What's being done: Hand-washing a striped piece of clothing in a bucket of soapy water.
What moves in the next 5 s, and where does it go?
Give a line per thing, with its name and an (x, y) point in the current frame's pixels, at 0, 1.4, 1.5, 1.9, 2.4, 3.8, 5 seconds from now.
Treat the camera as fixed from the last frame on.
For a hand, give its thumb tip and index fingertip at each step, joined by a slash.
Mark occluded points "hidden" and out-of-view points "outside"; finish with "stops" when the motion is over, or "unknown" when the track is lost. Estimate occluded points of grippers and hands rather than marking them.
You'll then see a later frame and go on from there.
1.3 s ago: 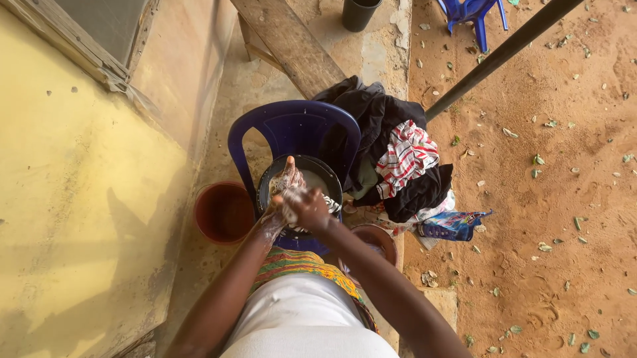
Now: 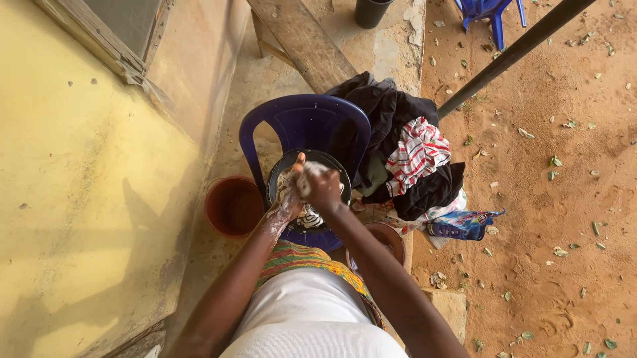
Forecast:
black-and-white zebra-striped garment: (312, 204) (324, 199) (312, 203) (316, 201) (319, 205) (317, 200) (312, 200)
left hand: (301, 165)/(302, 163) (325, 163)/(328, 167) (315, 160)/(320, 172) (313, 169)/(317, 177) (305, 171)/(321, 165) (299, 167)/(311, 160) (295, 167)/(306, 159)
right hand: (301, 180)/(299, 178) (359, 162)/(349, 160) (331, 178)/(318, 176) (301, 195)/(303, 194) (304, 184)/(304, 178) (288, 202)/(287, 192) (297, 190)/(298, 179)

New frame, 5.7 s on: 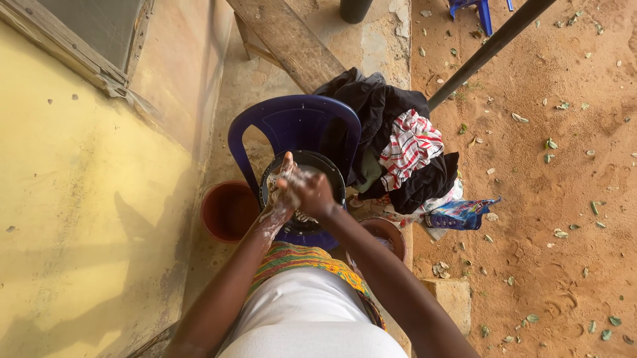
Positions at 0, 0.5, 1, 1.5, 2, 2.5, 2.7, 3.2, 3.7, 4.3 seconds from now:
black-and-white zebra-striped garment: (302, 199) (312, 198) (313, 190) (301, 189) (307, 195) (302, 206) stops
left hand: (293, 167)/(297, 155) (296, 164)/(304, 161) (303, 159)/(302, 157) (252, 137)/(261, 143) (266, 138)/(280, 149) (297, 167)/(297, 174) (301, 170)/(305, 177) (298, 167)/(307, 174) (299, 170)/(300, 181) (303, 178)/(310, 184)
right hand: (286, 191)/(282, 181) (322, 150)/(320, 158) (326, 177)/(326, 160) (345, 191)/(342, 185) (337, 160)/(334, 163) (289, 175)/(294, 186) (281, 197)/(282, 192) (291, 175)/(291, 172) (291, 184)/(292, 181) (288, 191)/(288, 193)

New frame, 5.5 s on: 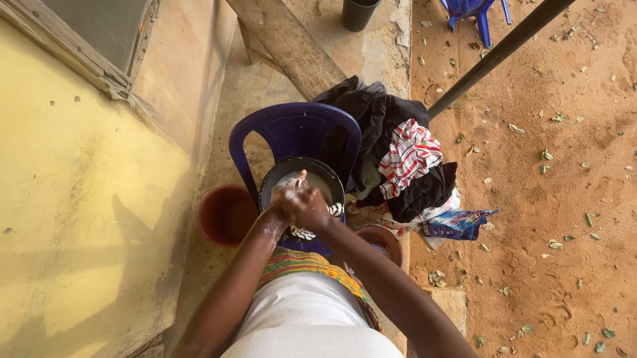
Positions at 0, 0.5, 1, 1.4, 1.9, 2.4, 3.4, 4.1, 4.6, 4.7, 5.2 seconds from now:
black-and-white zebra-striped garment: (306, 213) (310, 213) (306, 217) (311, 208) (304, 197) (300, 194) (304, 197) (307, 186) (310, 218) (310, 220) (302, 214)
left hand: (306, 180)/(313, 184) (310, 183)/(314, 189) (304, 181)/(311, 193) (298, 166)/(307, 182) (286, 163)/(287, 160) (232, 148)/(242, 145) (284, 157)/(291, 169) (288, 197)/(296, 181) (293, 211)/(289, 206) (292, 209)/(289, 204) (284, 204)/(282, 203)
right hand: (284, 200)/(276, 192) (304, 173)/(302, 167) (299, 180)/(296, 173) (319, 157)/(322, 154) (339, 183)/(334, 171) (355, 176)/(341, 172) (315, 158)/(317, 161) (319, 200)/(314, 183) (318, 217)/(313, 206) (317, 214)/(313, 204) (315, 208)/(315, 204)

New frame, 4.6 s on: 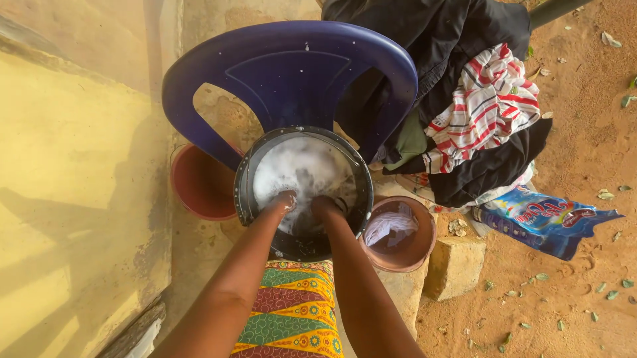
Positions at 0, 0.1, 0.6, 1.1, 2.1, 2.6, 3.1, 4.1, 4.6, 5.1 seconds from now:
black-and-white zebra-striped garment: (307, 207) (306, 209) (298, 204) (288, 198) (294, 175) (294, 198) (302, 191) (290, 194) (285, 186) (302, 186)
left hand: (289, 199)/(285, 194) (288, 197)/(284, 193) (280, 194)/(278, 192) (261, 196)/(267, 190) (288, 169)/(289, 163) (284, 173)/(294, 170) (284, 173)/(299, 183) (283, 161)/(289, 167) (280, 155)/(293, 174) (288, 157)/(298, 166)
right hand: (315, 206)/(310, 195) (314, 204)/(310, 193) (312, 197)/(311, 193) (317, 201)/(311, 194) (306, 160)/(315, 156) (271, 189)/(276, 176) (273, 203)/(271, 187) (289, 203)/(293, 185) (287, 167)/(286, 169) (267, 184)/(272, 181)

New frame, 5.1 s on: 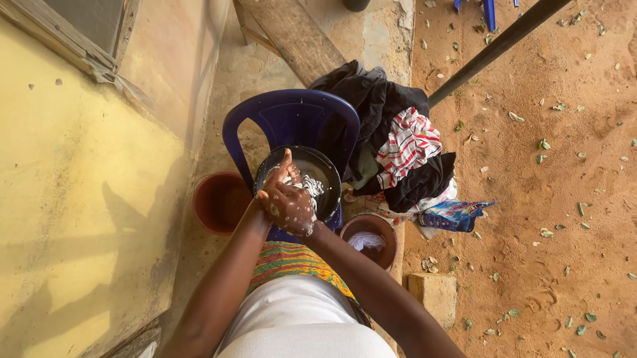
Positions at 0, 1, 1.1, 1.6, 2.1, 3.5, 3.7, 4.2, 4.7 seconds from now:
black-and-white zebra-striped garment: (307, 187) (295, 195) (305, 183) (305, 187) (296, 202) (304, 182) (318, 197) (313, 193) (306, 204)
left hand: (294, 158)/(303, 168) (285, 154)/(295, 169) (280, 151)/(284, 175) (281, 151)/(290, 170) (290, 157)/(300, 169) (289, 160)/(298, 165) (289, 157)/(296, 171) (292, 167)/(300, 174) (300, 164)/(310, 169)
right hand: (273, 183)/(277, 180) (280, 176)/(284, 168) (271, 185)/(274, 175) (271, 190)/(272, 180) (282, 166)/(285, 162) (313, 155)/(318, 152) (282, 175)/(284, 175) (280, 180)/(283, 176) (290, 168)/(295, 167)

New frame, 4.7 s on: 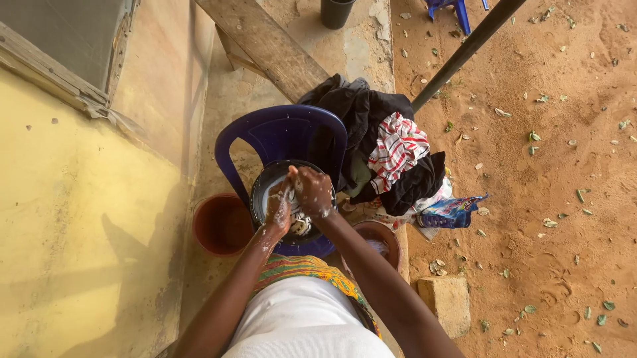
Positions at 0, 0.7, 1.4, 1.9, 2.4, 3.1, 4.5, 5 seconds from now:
black-and-white zebra-striped garment: (299, 215) (299, 210) (298, 205) (298, 198) (311, 200) (309, 194) (291, 200) (300, 225)
left hand: (288, 177)/(300, 180) (288, 180)/(296, 187) (283, 173)/(294, 175) (289, 168)/(290, 167) (295, 174)/(295, 193) (303, 190)/(296, 183) (279, 204)/(290, 204) (284, 195)/(284, 209)
right hand: (279, 182)/(284, 180) (270, 199)/(269, 193) (298, 164)/(301, 168) (305, 162)/(307, 165) (274, 195)/(275, 198) (309, 153)/(316, 157) (278, 205)/(285, 219) (301, 201)/(305, 191)

